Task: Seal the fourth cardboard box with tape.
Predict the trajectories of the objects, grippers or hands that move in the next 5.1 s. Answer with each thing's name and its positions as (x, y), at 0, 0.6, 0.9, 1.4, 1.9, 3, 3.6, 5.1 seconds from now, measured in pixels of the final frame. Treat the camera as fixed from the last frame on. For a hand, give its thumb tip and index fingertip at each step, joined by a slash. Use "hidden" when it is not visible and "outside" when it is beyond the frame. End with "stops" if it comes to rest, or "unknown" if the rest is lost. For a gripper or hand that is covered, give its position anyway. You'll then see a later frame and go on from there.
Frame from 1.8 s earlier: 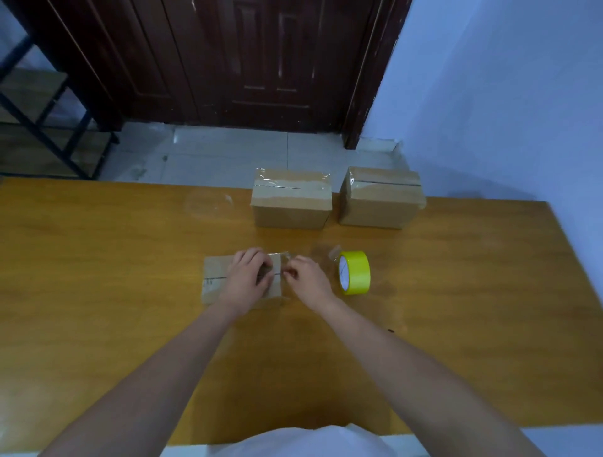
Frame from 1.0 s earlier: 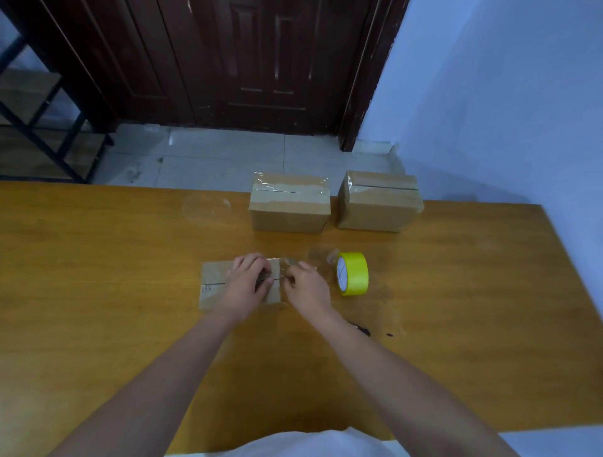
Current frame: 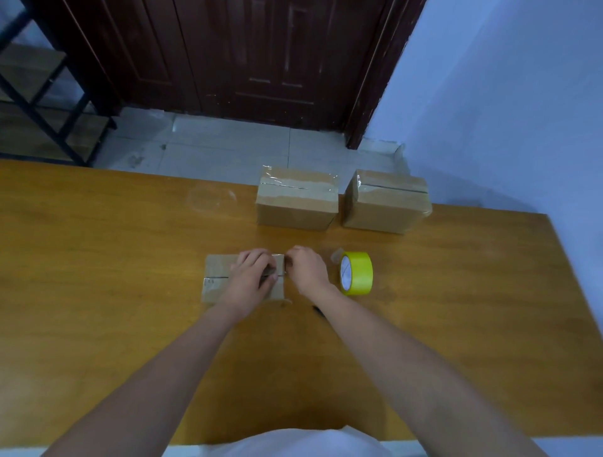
small cardboard box: (244, 279) (243, 283) (242, 284) (242, 283) (244, 281) (246, 283) (255, 273) (262, 275)
yellow tape roll: (356, 273) (356, 273) (356, 273) (356, 273) (356, 273) (356, 273) (356, 275) (349, 236)
left hand: (275, 272)/(273, 267) (275, 272)/(273, 267) (275, 272)/(272, 266) (275, 272)/(273, 265) (276, 275)/(273, 267) (273, 276)/(252, 243) (281, 264)/(265, 233) (328, 214)/(327, 211)
right hand: (290, 259)/(288, 262) (295, 292)/(288, 285) (281, 303)/(286, 292) (287, 322)/(295, 301) (295, 265)/(294, 259) (315, 260)/(317, 274) (337, 260)/(355, 253) (347, 252)/(343, 216)

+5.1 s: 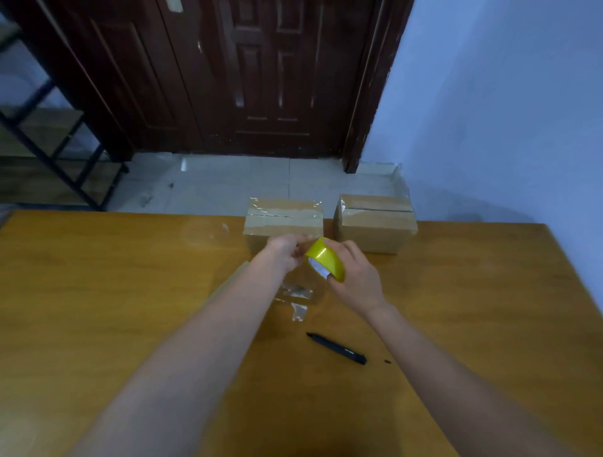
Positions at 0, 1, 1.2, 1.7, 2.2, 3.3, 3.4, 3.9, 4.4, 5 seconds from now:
yellow tape roll: (325, 260) (297, 305) (313, 320) (302, 319) (299, 311) (283, 302) (281, 301) (282, 303) (282, 310) (283, 320)
left hand: (311, 240)/(308, 237) (253, 236)/(252, 227) (246, 234)/(243, 226) (236, 252)/(230, 247) (231, 253)/(226, 250) (236, 261)/(226, 261) (235, 264)/(226, 261) (251, 268)/(248, 262) (270, 293)/(244, 264) (268, 301)/(244, 270)
right hand: (328, 276)/(321, 241) (292, 289)/(296, 268) (299, 303)/(302, 272) (289, 313)/(301, 293) (283, 307)/(294, 288) (275, 310)/(286, 290) (273, 309)/(284, 288) (272, 314)/(283, 288) (271, 317)/(284, 298) (267, 314)/(281, 299)

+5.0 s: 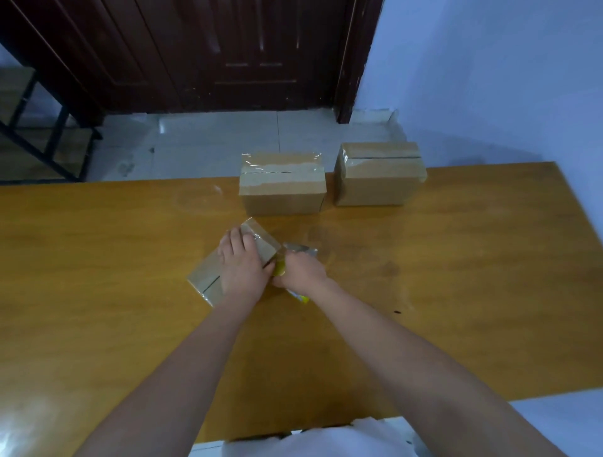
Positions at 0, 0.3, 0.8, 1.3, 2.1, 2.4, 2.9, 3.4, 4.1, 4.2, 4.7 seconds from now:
yellow tape roll: (291, 282) (292, 278) (295, 279) (296, 281) (296, 280) (295, 280) (297, 282) (298, 284) (299, 300) stops
black utility knife: (346, 305) (344, 302) (340, 299) (313, 264) (312, 246) (334, 272) (345, 274) (359, 277) stops
left hand: (274, 264)/(244, 234) (274, 266)/(245, 234) (291, 264)/(243, 226) (293, 266)/(243, 226) (294, 267)/(243, 226) (294, 267)/(243, 226) (294, 267)/(244, 227) (293, 267)/(243, 226) (273, 258)/(244, 227) stops
right hand: (274, 277)/(287, 260) (268, 283)/(282, 248) (340, 300)/(344, 291) (311, 256)/(297, 245) (318, 246)/(310, 236) (347, 273)/(337, 268) (281, 263)/(281, 257) (277, 263)/(281, 257) (285, 273)/(288, 270) (290, 274)/(293, 271) (274, 281)/(285, 272)

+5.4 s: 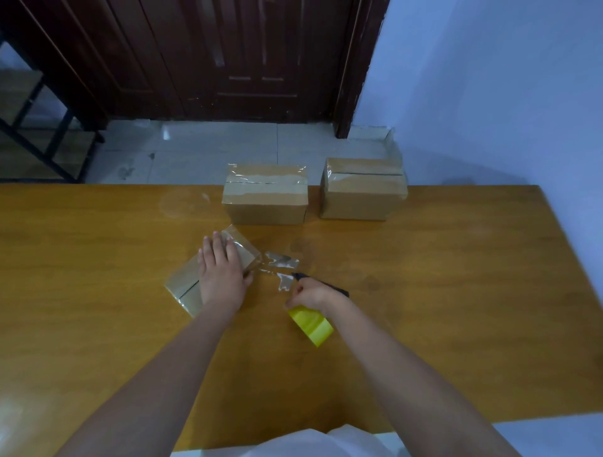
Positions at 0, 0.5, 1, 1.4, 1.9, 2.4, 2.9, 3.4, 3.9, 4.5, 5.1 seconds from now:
small cardboard box: (213, 271) (209, 270) (199, 267) (202, 274) (202, 267) (200, 266) (200, 265) (201, 264) (199, 264) (197, 265) (196, 268)
yellow tape roll: (311, 323) (301, 296) (292, 290) (285, 287) (281, 285) (310, 313) (283, 299) stops
left hand: (252, 270)/(224, 235) (247, 279)/(225, 238) (251, 278)/(223, 233) (265, 283)/(259, 262) (238, 280)/(213, 238) (226, 279)/(213, 241) (228, 288)/(214, 248) (228, 288)/(215, 247) (227, 287)/(215, 247) (226, 278)/(215, 240) (226, 282)/(214, 242)
right hand: (280, 305)/(291, 300) (275, 282)/(285, 270) (283, 262)/(280, 266) (280, 257)/(283, 261) (280, 249)/(281, 249) (288, 280)/(281, 277) (272, 265)/(269, 265) (267, 272)/(277, 232) (266, 263)/(278, 266) (256, 232)/(252, 225) (239, 244)/(232, 238)

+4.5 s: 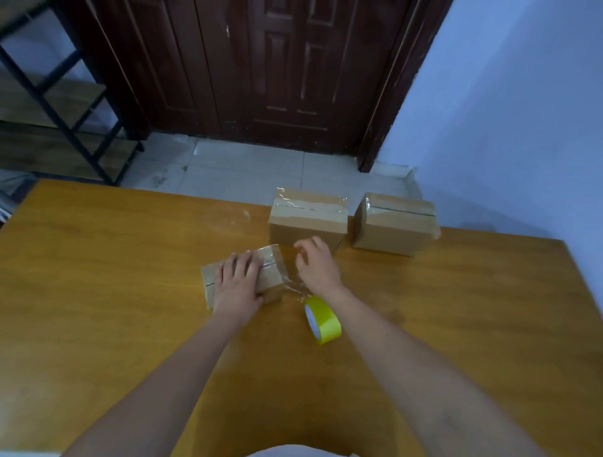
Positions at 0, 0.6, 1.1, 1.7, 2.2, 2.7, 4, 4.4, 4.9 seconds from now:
left hand: (265, 293)/(259, 256) (264, 297)/(258, 258) (260, 305)/(258, 266) (265, 294)/(260, 257) (263, 296)/(260, 258) (263, 296)/(260, 258) (229, 260)/(232, 245) (203, 257)/(208, 273) (211, 274)/(203, 252)
right hand: (300, 254)/(295, 247) (281, 263)/(273, 256) (276, 247)/(266, 246) (282, 264)/(273, 271) (282, 295)/(282, 284) (286, 282)/(286, 278) (282, 256)/(284, 265) (269, 244)/(268, 260) (275, 272)/(278, 247)

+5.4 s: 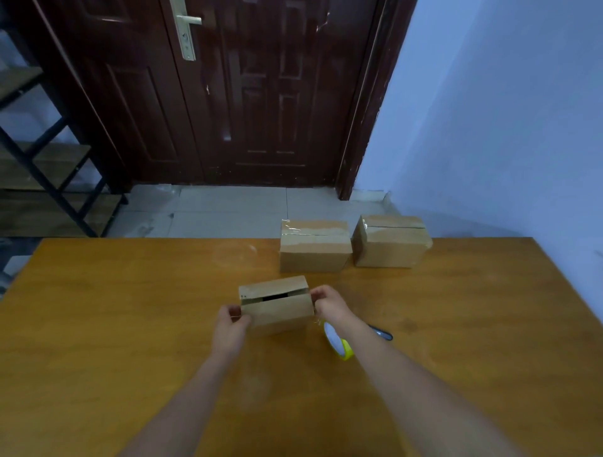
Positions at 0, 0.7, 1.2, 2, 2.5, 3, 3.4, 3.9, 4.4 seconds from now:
yellow tape roll: (338, 340) (343, 337) (343, 337) (352, 330) (367, 268) (336, 254) (325, 262) (347, 281) (347, 286)
left hand: (248, 316)/(241, 309) (326, 329)/(327, 332) (324, 318)/(332, 332) (336, 314)/(333, 322) (336, 256)/(331, 256) (296, 231)/(294, 233) (243, 243)/(243, 247) (245, 274)/(246, 280) (249, 292)/(256, 301)
right hand: (317, 309)/(308, 298) (320, 323)/(339, 305) (326, 324)/(340, 303) (341, 326)/(345, 306) (364, 268)/(363, 245) (324, 255)/(328, 229) (333, 277)/(331, 254) (347, 277)/(346, 261) (345, 283)/(343, 268)

